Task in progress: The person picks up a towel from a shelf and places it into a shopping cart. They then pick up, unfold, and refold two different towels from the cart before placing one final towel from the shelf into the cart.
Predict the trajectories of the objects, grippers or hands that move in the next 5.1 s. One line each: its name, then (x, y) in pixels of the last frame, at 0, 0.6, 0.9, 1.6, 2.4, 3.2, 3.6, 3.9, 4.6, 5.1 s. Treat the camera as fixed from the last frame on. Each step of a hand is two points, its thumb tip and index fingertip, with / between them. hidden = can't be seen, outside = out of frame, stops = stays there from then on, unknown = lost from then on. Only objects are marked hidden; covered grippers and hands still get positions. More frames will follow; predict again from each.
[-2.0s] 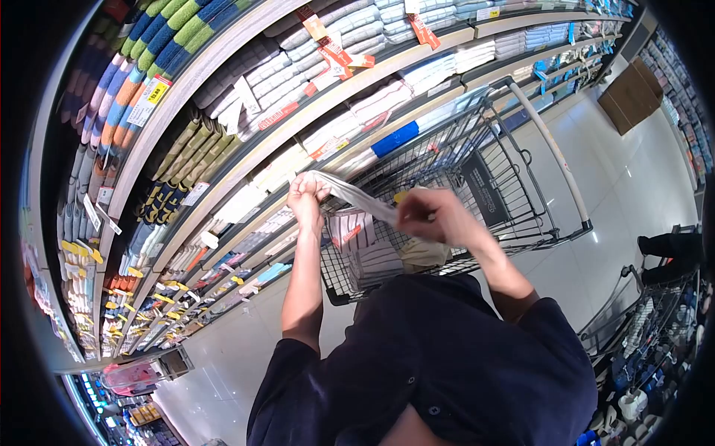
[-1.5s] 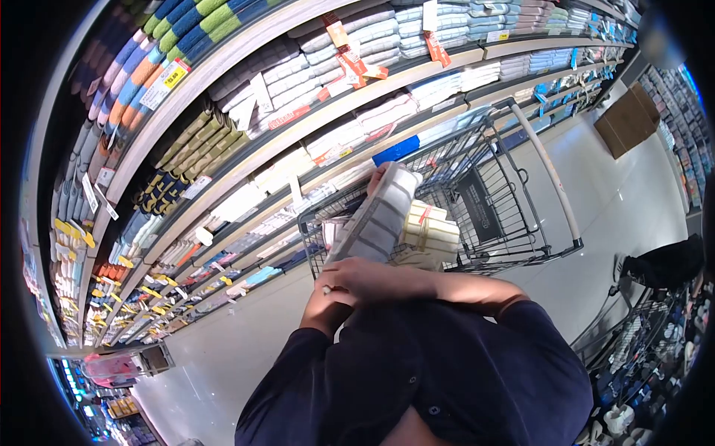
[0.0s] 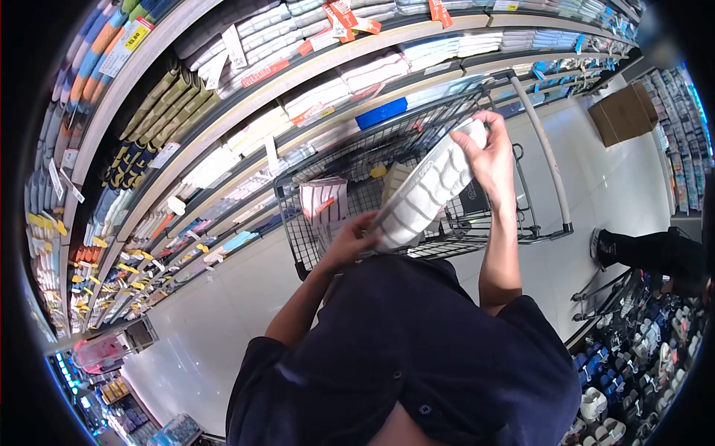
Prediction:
white towel with grey stripes: (428, 190) (406, 174) (405, 174) (382, 176) (388, 174) (391, 171) (393, 179) (437, 177) (407, 211) (400, 210)
left hand: (384, 241)/(385, 215) (328, 194)/(326, 184) (331, 189)/(331, 182) (319, 199)/(321, 193) (315, 193)/(317, 189) (312, 188)/(311, 186) (312, 190)/(311, 187) (315, 191)/(319, 189) (395, 207)/(391, 200) (388, 200)/(387, 190)
right hand: (458, 135)/(474, 121) (472, 129)/(485, 117) (465, 113)/(476, 101) (431, 117)/(436, 105) (445, 126)/(452, 121) (458, 137)/(464, 131) (459, 139)/(466, 136) (450, 144)/(455, 140) (403, 182)/(407, 175) (397, 189)/(398, 183)

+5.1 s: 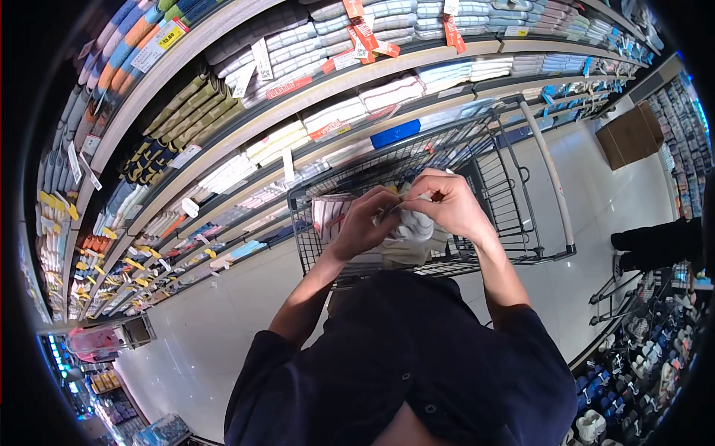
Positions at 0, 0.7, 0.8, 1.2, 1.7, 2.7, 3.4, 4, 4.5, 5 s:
white towel with grey stripes: (411, 225) (419, 210) (420, 205) (412, 201) (409, 196) (409, 196) (408, 197) (401, 194) stops
left hand: (400, 216)/(399, 207) (347, 228)/(351, 220) (345, 228)/(350, 221) (338, 215)/(342, 206) (337, 205)/(340, 199) (338, 198)/(341, 190) (336, 195)/(336, 189) (331, 177)/(330, 174) (327, 177)/(326, 171) (324, 172)/(321, 168)
right hand: (409, 205)/(410, 200) (485, 170)/(490, 167) (484, 170)/(488, 167) (483, 170)/(488, 171) (480, 169)/(484, 167) (477, 174)/(481, 172) (479, 174)/(483, 173) (471, 177)/(477, 178) (470, 169)/(476, 172) (467, 168)/(475, 172)

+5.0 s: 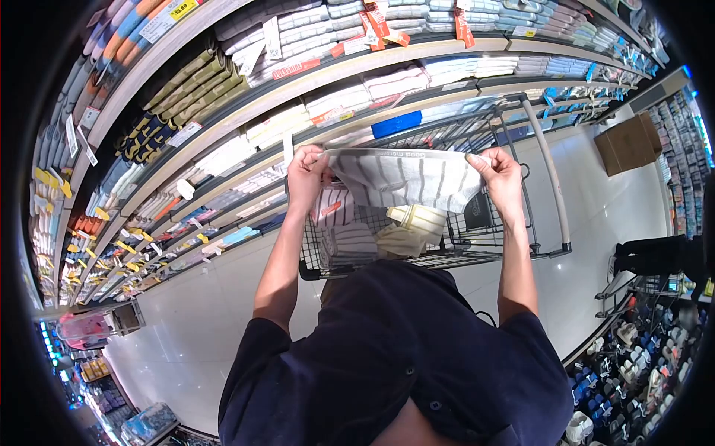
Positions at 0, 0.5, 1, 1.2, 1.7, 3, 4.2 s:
white towel with grey stripes: (402, 180) (371, 196) (342, 218) (367, 206) (391, 181) (395, 183) (398, 184)
left hand: (326, 156)/(324, 151) (321, 146)/(318, 138) (303, 157)/(302, 148) (297, 165)/(295, 159) (306, 183)/(311, 180) (316, 195)/(312, 166) (314, 181)/(314, 167)
right hand: (471, 158)/(478, 162) (356, 244)/(367, 234) (381, 232)/(380, 220) (423, 198)/(424, 190) (480, 178)/(475, 173) (485, 180)/(483, 174) (488, 174)/(486, 169)

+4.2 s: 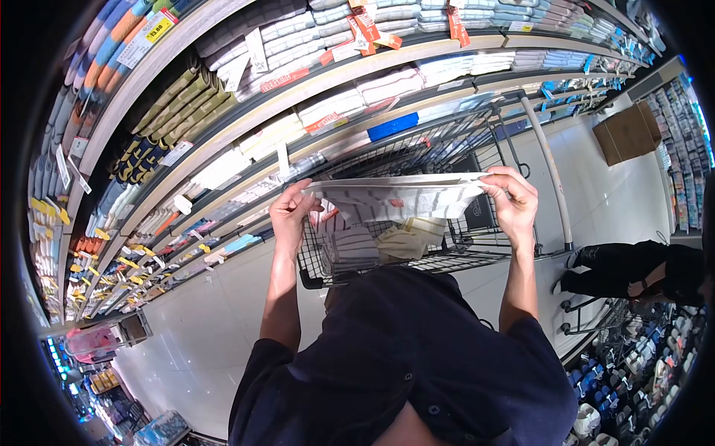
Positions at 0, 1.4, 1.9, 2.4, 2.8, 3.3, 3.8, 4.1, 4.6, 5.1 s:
white towel with grey stripes: (395, 197) (398, 197) (397, 199) (397, 197) (397, 200) (398, 196) (388, 192) (396, 208) (392, 230) (391, 230)
left hand: (310, 196)/(310, 182) (312, 195)/(310, 190) (311, 195)/(309, 189) (311, 195)/(309, 191) (312, 195)/(312, 187) (313, 195)/(311, 180) (315, 183)/(316, 177) (336, 230)/(337, 228) (349, 247)/(348, 243) (359, 219)/(358, 216)

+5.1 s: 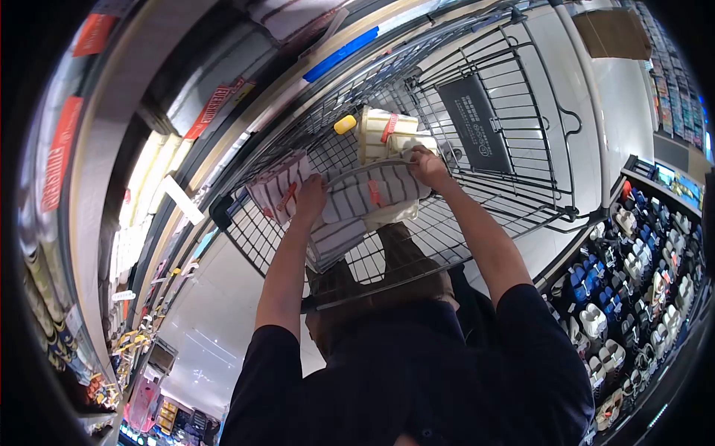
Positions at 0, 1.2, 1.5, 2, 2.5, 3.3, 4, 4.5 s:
white towel with grey stripes: (371, 190) (372, 189) (372, 189) (377, 226) (327, 312) (345, 357) (403, 236) (392, 233)
left hand: (325, 188)/(322, 182) (324, 182)/(326, 177) (321, 186)/(321, 180) (308, 255)/(307, 246) (271, 295)/(268, 287) (292, 301)/(329, 287) (366, 255)/(368, 209) (405, 274)/(394, 240)
right hand: (410, 166)/(414, 161) (409, 158)/(408, 151) (417, 157)/(416, 149) (460, 191)/(461, 181) (356, 314)/(370, 294) (324, 398)/(328, 385) (388, 201)/(354, 177) (428, 159)/(370, 168)

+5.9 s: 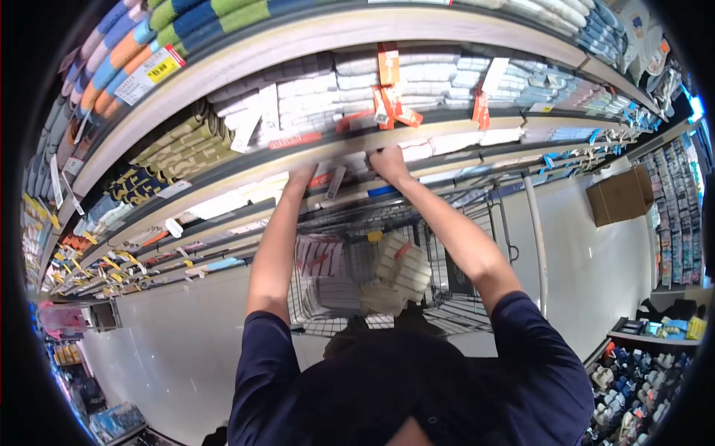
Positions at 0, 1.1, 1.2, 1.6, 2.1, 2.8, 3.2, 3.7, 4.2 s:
pale pink towel with mauve stripes: (320, 256) (320, 253) (320, 253) (327, 260) (352, 290) (348, 300) (334, 301) (339, 304) (355, 281)
left hand: (315, 142)/(313, 137) (324, 257)/(305, 242) (324, 254)/(306, 239) (326, 256)/(331, 254) (325, 292)/(319, 267) (312, 298)/(315, 294) (331, 308)/(334, 302) (294, 284)/(295, 278) (306, 267)/(310, 259)
right hand: (368, 149)/(369, 149) (378, 347)/(377, 338) (402, 347)/(400, 331) (397, 339)/(401, 315) (351, 308)/(352, 288) (347, 312)/(357, 285) (340, 323)/(340, 295) (378, 313)/(378, 296) (412, 303)/(412, 285)

